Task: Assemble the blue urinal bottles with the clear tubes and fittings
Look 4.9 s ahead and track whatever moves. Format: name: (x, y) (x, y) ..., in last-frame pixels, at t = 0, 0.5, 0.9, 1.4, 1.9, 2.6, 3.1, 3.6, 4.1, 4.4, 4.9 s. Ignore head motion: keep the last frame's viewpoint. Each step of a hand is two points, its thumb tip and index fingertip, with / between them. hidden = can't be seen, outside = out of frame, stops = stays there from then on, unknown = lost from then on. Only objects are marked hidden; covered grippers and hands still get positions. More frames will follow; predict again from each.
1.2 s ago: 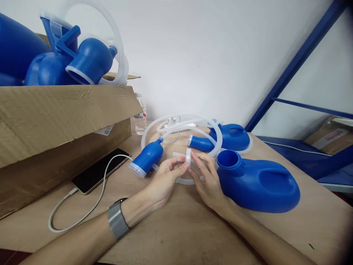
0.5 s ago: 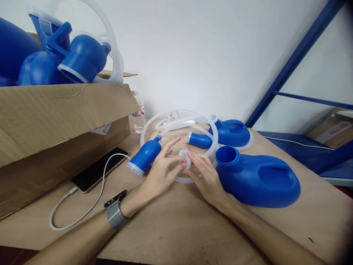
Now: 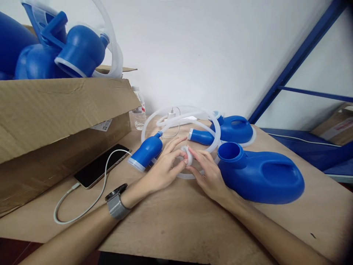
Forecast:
white plastic ring: (188, 156) (187, 158) (187, 159) (189, 158) (186, 153) (173, 152) (209, 142) (210, 156) (204, 193) (204, 208) (202, 204)
blue funnel cup with white rim: (147, 152) (147, 152) (147, 152) (147, 152) (147, 152) (147, 152) (147, 152) (147, 152) (147, 152) (146, 153) (152, 146)
left hand: (187, 160)/(188, 164) (188, 161)/(189, 165) (189, 163)/(188, 168) (190, 159)/(194, 158) (197, 157)/(195, 159) (183, 146)/(180, 140) (226, 145)/(206, 141) (225, 163)/(216, 153) (207, 204)/(205, 192) (215, 233)/(204, 206) (162, 151)/(151, 135)
right hand: (187, 165)/(188, 146) (184, 169)/(185, 144) (183, 168)/(182, 146) (184, 167)/(186, 144) (188, 163)/(188, 144) (200, 183)/(191, 162) (244, 164)/(236, 146) (244, 159)/(237, 145) (198, 145)/(190, 138) (161, 133)/(165, 143) (158, 135)/(160, 140)

